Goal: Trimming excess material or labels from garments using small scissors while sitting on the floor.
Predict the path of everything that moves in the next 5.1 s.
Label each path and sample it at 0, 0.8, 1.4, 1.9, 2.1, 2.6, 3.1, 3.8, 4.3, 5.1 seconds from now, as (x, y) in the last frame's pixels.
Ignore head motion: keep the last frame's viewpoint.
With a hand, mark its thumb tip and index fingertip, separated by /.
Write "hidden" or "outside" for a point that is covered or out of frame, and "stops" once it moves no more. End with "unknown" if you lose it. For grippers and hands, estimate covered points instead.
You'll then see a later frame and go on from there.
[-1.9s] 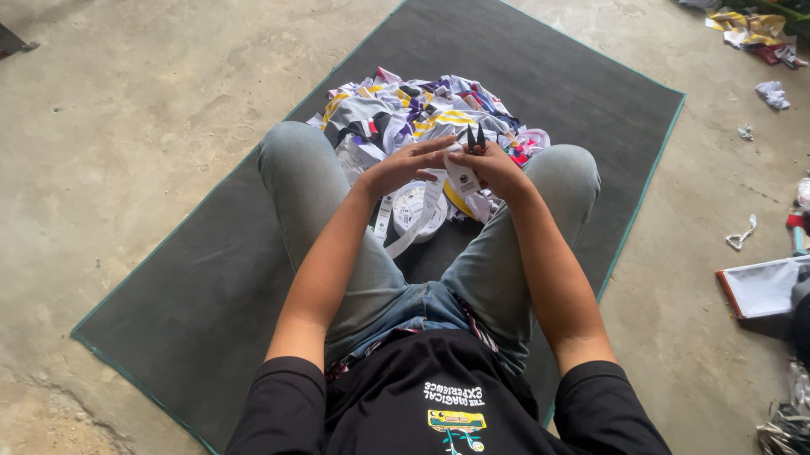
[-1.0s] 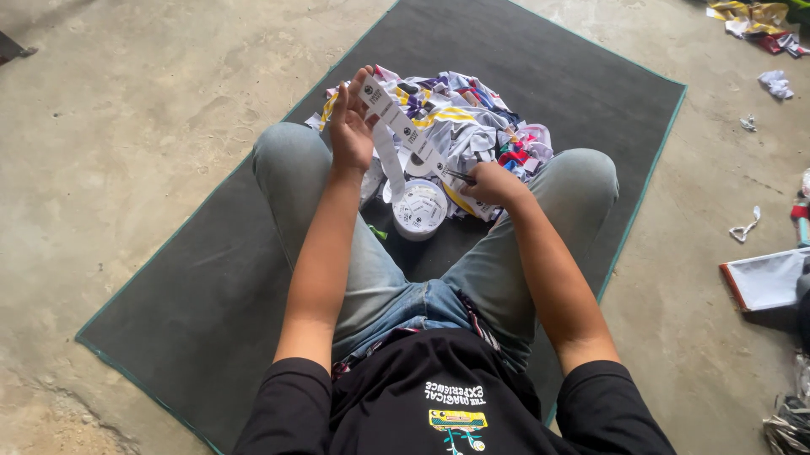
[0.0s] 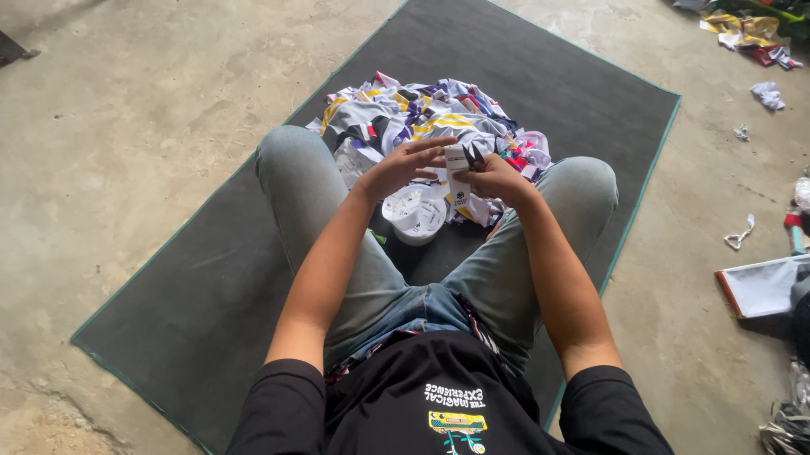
small black thread snips: (475, 158) (472, 158) (473, 159) (472, 158) (480, 149) (476, 138) (485, 134) (484, 132) (488, 132) (471, 130)
white printed label strip: (458, 174) (456, 178) (443, 150) (433, 156) (433, 156) (437, 160) (442, 162) (443, 161) (446, 160) (435, 162)
left hand: (437, 147)/(455, 135) (441, 151)/(460, 145) (430, 133)/(434, 113) (436, 143)/(432, 115) (441, 153)/(441, 124) (443, 161)/(445, 128) (449, 156)/(450, 124) (450, 160)/(452, 125) (451, 159)/(453, 125) (437, 152)/(440, 120)
right hand: (453, 174)/(460, 181) (451, 177)/(462, 184) (450, 177)/(464, 179) (449, 177)/(448, 174) (451, 161)/(449, 155) (448, 153)/(445, 151) (451, 146)/(451, 143) (451, 145)/(454, 143) (453, 142)/(457, 140) (473, 142)/(468, 128)

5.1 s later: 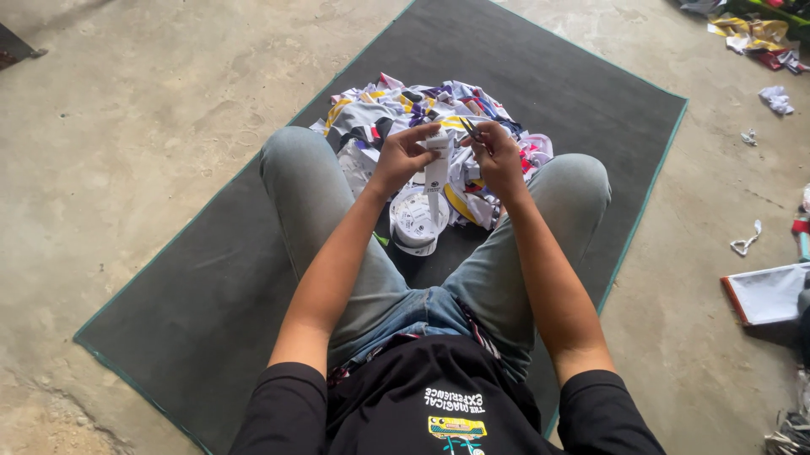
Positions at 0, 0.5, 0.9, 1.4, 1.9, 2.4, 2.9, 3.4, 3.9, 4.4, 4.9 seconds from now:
small black thread snips: (473, 133) (481, 139) (477, 144) (469, 156) stops
white printed label strip: (437, 164) (430, 159) (435, 164) (442, 175) (446, 182) stops
left hand: (439, 154)/(442, 122) (432, 144)/(432, 118) (443, 156)/(441, 121) (449, 171)/(453, 136) (451, 178)/(458, 144) stops
right hand: (476, 144)/(471, 130) (474, 147)/(476, 146) (469, 151)/(481, 156) (466, 162)/(477, 163) (465, 166)/(470, 164) stops

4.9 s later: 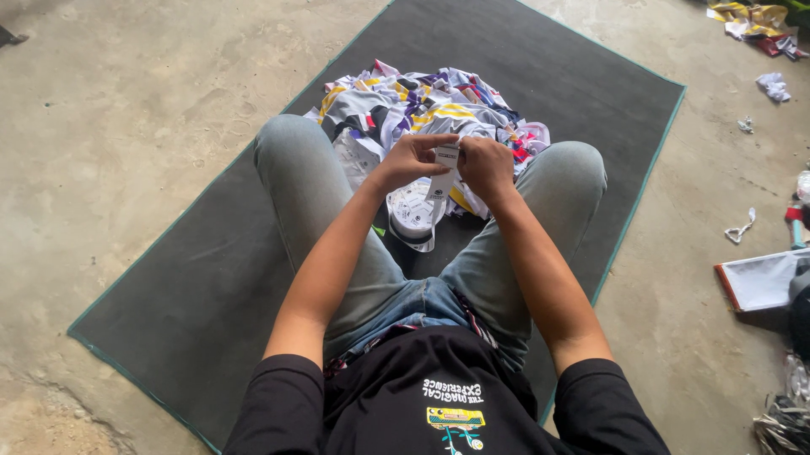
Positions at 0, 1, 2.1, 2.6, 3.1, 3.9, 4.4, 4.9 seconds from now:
small black thread snips: (462, 149) (486, 119) (509, 101) (547, 69) (533, 80) (446, 103) (494, 135) (477, 117)
white printed label strip: (443, 172) (444, 165) (461, 151) (488, 122) (482, 116) (427, 120) (471, 164) (449, 156)
cut white label pieces: hidden hidden (398, 140) (400, 185) hidden hidden hidden hidden
left hand: (450, 171)/(458, 135) (450, 163)/(453, 122) (406, 149)/(400, 149) (404, 192)/(403, 187) (403, 201)/(400, 189) (415, 216)/(422, 207) (419, 203)/(423, 195) (443, 142)/(448, 128)
right hand: (462, 151)/(465, 155) (467, 126)/(475, 127) (486, 113)/(491, 111) (521, 82)/(524, 79) (513, 86)/(515, 79) (434, 112)/(435, 101) (489, 147)/(488, 134) (469, 133)/(469, 124)

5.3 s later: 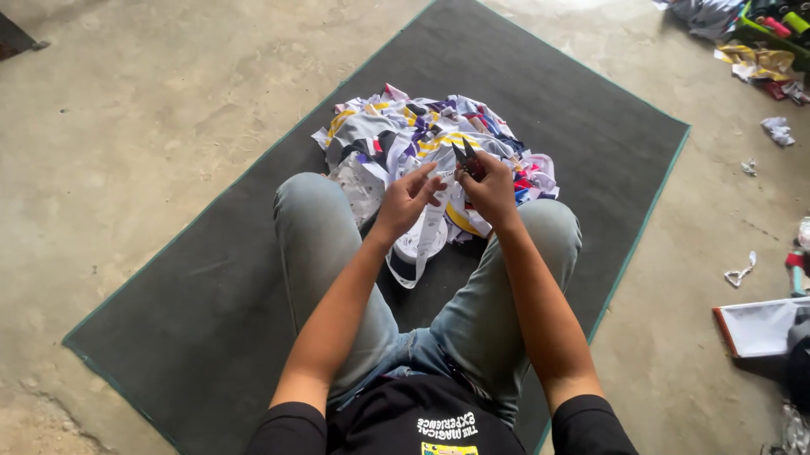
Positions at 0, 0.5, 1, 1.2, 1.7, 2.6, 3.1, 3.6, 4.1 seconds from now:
small black thread snips: (467, 158) (486, 170) (460, 203) (457, 206) (460, 202) (504, 160) (545, 156) (562, 163) (527, 174)
white printed label strip: (437, 202) (455, 184) (436, 158) (427, 163) (425, 162) (453, 178) (472, 168) (480, 165) (461, 184)
left hand: (440, 180)/(439, 163) (452, 177)/(458, 150) (438, 134)/(438, 106) (421, 133)/(415, 106) (424, 156)/(423, 121) (443, 197)/(446, 145) (439, 198)/(446, 147) (436, 193)/(444, 149) (442, 208)/(441, 199)
right hand: (460, 174)/(459, 165) (467, 186)/(471, 178) (457, 222)/(465, 215) (454, 223)/(464, 212) (456, 215)/(458, 191) (474, 171)/(481, 141) (511, 159)/(519, 138) (540, 150)/(539, 135) (503, 176)/(487, 155)

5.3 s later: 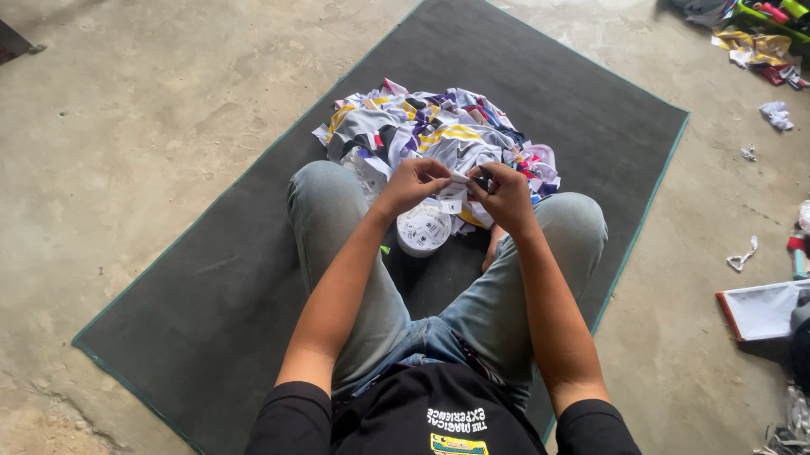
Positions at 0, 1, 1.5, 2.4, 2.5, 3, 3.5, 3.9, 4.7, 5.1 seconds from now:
small black thread snips: (485, 181) (487, 181) (490, 176) (478, 176) (478, 175) (472, 185) stops
left hand: (450, 182)/(453, 172) (459, 190)/(467, 170) (454, 178)/(455, 163) (449, 174)/(451, 149) (452, 178)/(455, 150) (457, 192)/(460, 157) stops
right hand: (467, 183)/(469, 179) (469, 185)/(470, 179) (475, 183)/(492, 165) (476, 188)/(475, 183) (473, 191)/(474, 186) stops

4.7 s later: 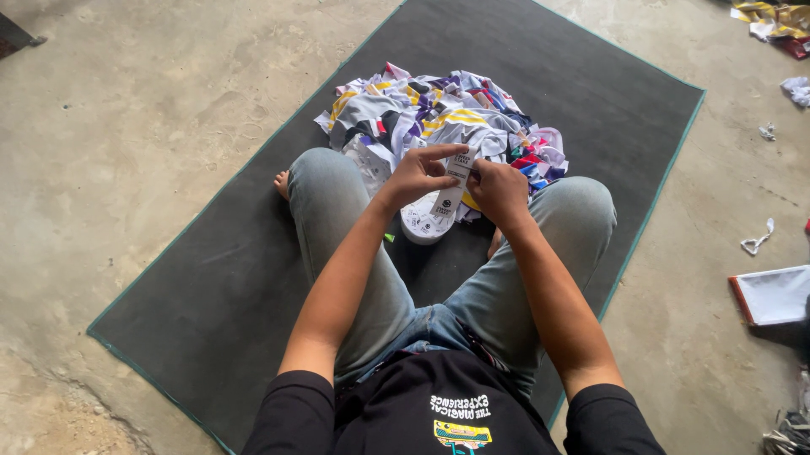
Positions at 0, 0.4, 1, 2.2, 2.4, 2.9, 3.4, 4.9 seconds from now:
small black thread snips: (472, 173) (472, 172) (472, 173) (470, 172) (471, 173) (469, 174) (489, 160) (453, 204)
white printed label strip: (453, 183) (453, 182) (454, 183) (454, 184) (454, 185) (454, 187) (454, 176) (425, 158)
left hand: (459, 183)/(466, 145) (460, 183)/(467, 145) (461, 184)/(468, 144) (460, 185)/(468, 145) (461, 186)/(469, 148) (462, 188)/(469, 149) (459, 179)/(464, 136) (421, 140)/(423, 135)
right hand: (473, 178)/(473, 175) (473, 178)/(474, 175) (471, 177)/(473, 176) (470, 177)/(474, 177) (471, 178)/(473, 180) (469, 178)/(476, 180) (470, 161)/(482, 170) (439, 210)/(439, 213)

